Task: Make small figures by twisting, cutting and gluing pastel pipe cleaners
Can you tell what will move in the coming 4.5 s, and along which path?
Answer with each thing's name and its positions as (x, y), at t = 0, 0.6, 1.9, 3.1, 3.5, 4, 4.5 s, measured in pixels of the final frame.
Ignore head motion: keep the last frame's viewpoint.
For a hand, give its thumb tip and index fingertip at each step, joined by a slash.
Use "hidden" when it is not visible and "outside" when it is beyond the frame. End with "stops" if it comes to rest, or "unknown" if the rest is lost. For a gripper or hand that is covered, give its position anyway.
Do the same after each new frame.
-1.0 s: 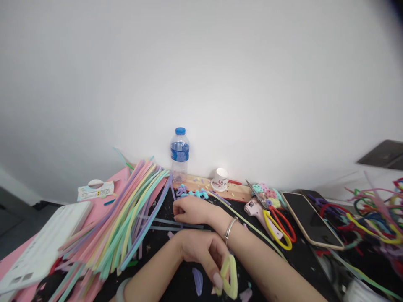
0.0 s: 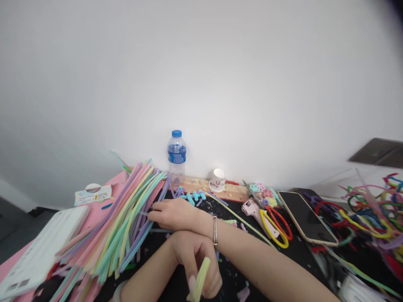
yellow pipe cleaner loop: (201, 279) (225, 256) (229, 217) (233, 230) stops
light blue pipe cleaner: (146, 230) (221, 173) (242, 223) (241, 228) stops
left hand: (207, 291)/(205, 289) (219, 271)/(221, 267) (226, 219)/(228, 218) (233, 224)/(231, 224) stops
right hand: (158, 219)/(153, 220) (211, 175)/(207, 173) (250, 234)/(238, 230) (244, 236)/(242, 242) (243, 238)/(243, 245) (243, 238)/(244, 246) (243, 237)/(242, 238)

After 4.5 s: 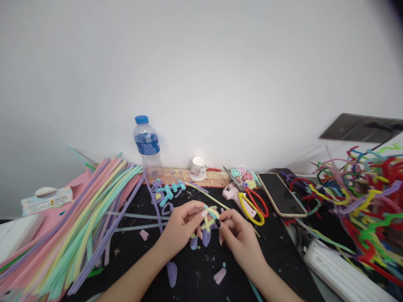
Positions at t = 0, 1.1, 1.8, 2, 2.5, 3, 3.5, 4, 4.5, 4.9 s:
yellow pipe cleaner loop: (209, 220) (209, 222) (209, 224) (208, 226) (207, 231) stops
light blue pipe cleaner: (214, 215) (214, 217) (250, 284) stops
left hand: (208, 212)/(209, 212) (209, 213)/(208, 215) (205, 220)/(206, 225) (205, 214)/(205, 223) (205, 208)/(203, 223) (209, 216)/(204, 230) (209, 215)/(201, 234) (209, 217)/(203, 233) (208, 217)/(200, 233) (209, 216)/(203, 229)
right hand: (219, 222)/(219, 222) (218, 223)/(212, 222) (215, 222)/(219, 232) (215, 223)/(220, 233) (213, 226)/(217, 236) stops

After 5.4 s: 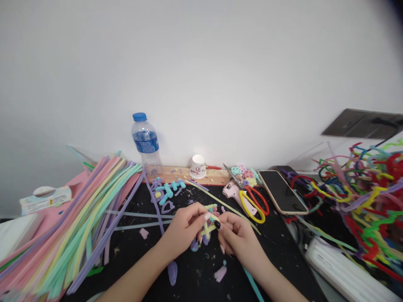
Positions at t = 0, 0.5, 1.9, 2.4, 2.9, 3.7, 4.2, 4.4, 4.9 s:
yellow pipe cleaner loop: (208, 226) (204, 222) (211, 271) (200, 218) (195, 201) (211, 219) (215, 232) (216, 234) (218, 242)
light blue pipe cleaner: (251, 280) (256, 281) (262, 284) (218, 219) (218, 248) (231, 201) (229, 204) (229, 204) (224, 216)
left hand: (210, 214)/(210, 222) (205, 209)/(202, 218) (208, 260)/(207, 258) (196, 211)/(193, 217) (191, 197)/(188, 201) (207, 214)/(203, 218) (213, 225)/(208, 228) (213, 226)/(207, 229) (215, 234)/(211, 236)
right hand: (215, 222)/(217, 229) (218, 219)/(221, 231) (214, 242)/(219, 245) (219, 224)/(222, 253) (217, 265)/(227, 279) (232, 208)/(233, 213) (227, 212)/(227, 218) (228, 211)/(229, 217) (221, 221)/(220, 226)

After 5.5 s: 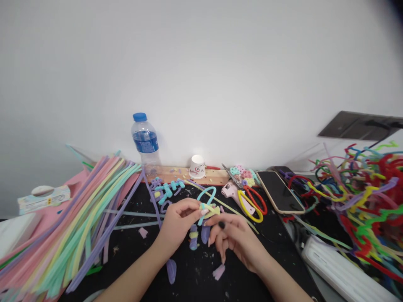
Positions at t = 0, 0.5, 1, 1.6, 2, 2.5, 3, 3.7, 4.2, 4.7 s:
yellow pipe cleaner loop: (210, 211) (216, 217) (201, 199) (206, 205) (215, 215) (213, 211) (209, 208) (211, 207) (208, 209) (208, 205)
light blue pipe cleaner: (211, 190) (217, 193) (201, 249) (193, 253) (212, 264) (232, 265) (236, 265) (239, 263) (238, 263) (237, 261)
left hand: (204, 212)/(205, 216) (210, 219)/(210, 225) (197, 199)/(194, 203) (201, 203)/(199, 207) (211, 219)/(204, 224) (209, 212)/(208, 205) (207, 209)/(206, 215) (206, 205)/(206, 210) (209, 210)/(205, 217) (207, 208)/(207, 210)
right hand: (220, 221)/(206, 227) (209, 228)/(210, 237) (212, 292)/(208, 286) (213, 250)/(205, 259) (209, 232)/(202, 238) (212, 223)/(208, 235) (217, 221)/(218, 237) (221, 219)/(213, 217) (218, 220)/(214, 222) (217, 218)/(223, 229)

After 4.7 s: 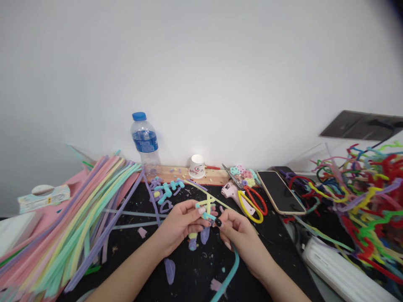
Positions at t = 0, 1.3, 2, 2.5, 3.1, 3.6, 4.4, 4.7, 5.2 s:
yellow pipe cleaner loop: (207, 206) (199, 212) (212, 218) (200, 201) (214, 224) (217, 255) (221, 274) (223, 272) (222, 256)
light blue pipe cleaner: (236, 262) (219, 220) (229, 233) (216, 220) (221, 243) (216, 268) (227, 236) (253, 248) (259, 245)
left hand: (207, 209)/(207, 211) (196, 221)/(198, 217) (210, 227)/(206, 217) (199, 207)/(196, 198) (212, 229)/(213, 223) (216, 258)/(212, 256) (214, 279)/(215, 278) (216, 276)/(216, 276) (214, 259)/(213, 262)
right hand: (217, 219)/(222, 229) (226, 215)/(228, 220) (232, 205)/(225, 200) (221, 216)/(213, 217) (213, 228)/(218, 231) (211, 240)/(207, 245) (227, 219)/(226, 223) (210, 251)/(218, 255) (215, 237)/(223, 240)

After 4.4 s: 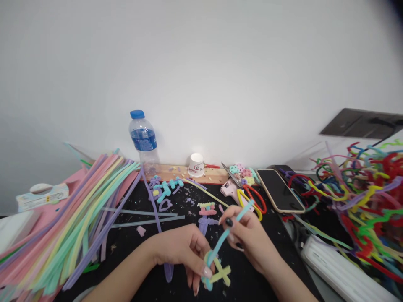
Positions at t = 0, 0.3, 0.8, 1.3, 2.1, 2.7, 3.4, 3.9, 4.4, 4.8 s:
yellow pipe cleaner loop: (220, 272) (221, 270) (221, 254) (215, 237) (218, 229) (215, 223) (209, 219) stops
light blue pipe cleaner: (225, 234) (252, 246) (258, 243) (262, 248) (262, 243) (258, 244) (254, 246) (256, 247) (258, 244) (260, 242)
left hand: (212, 277)/(213, 276) (215, 274)/(214, 274) (213, 257)/(212, 260) (210, 231)/(211, 232) (215, 229)/(213, 235) (210, 218)/(209, 217) (208, 216)/(209, 212) (208, 216)/(209, 212) (208, 215)/(210, 212) (208, 217)/(209, 209)
right hand: (225, 217)/(224, 222) (209, 250)/(217, 253) (213, 235)/(222, 238) (218, 228)/(224, 232) (225, 218)/(228, 224) (223, 217)/(225, 224) (222, 218)/(223, 226) (225, 216)/(225, 225) (227, 215)/(227, 224) (227, 212)/(228, 221)

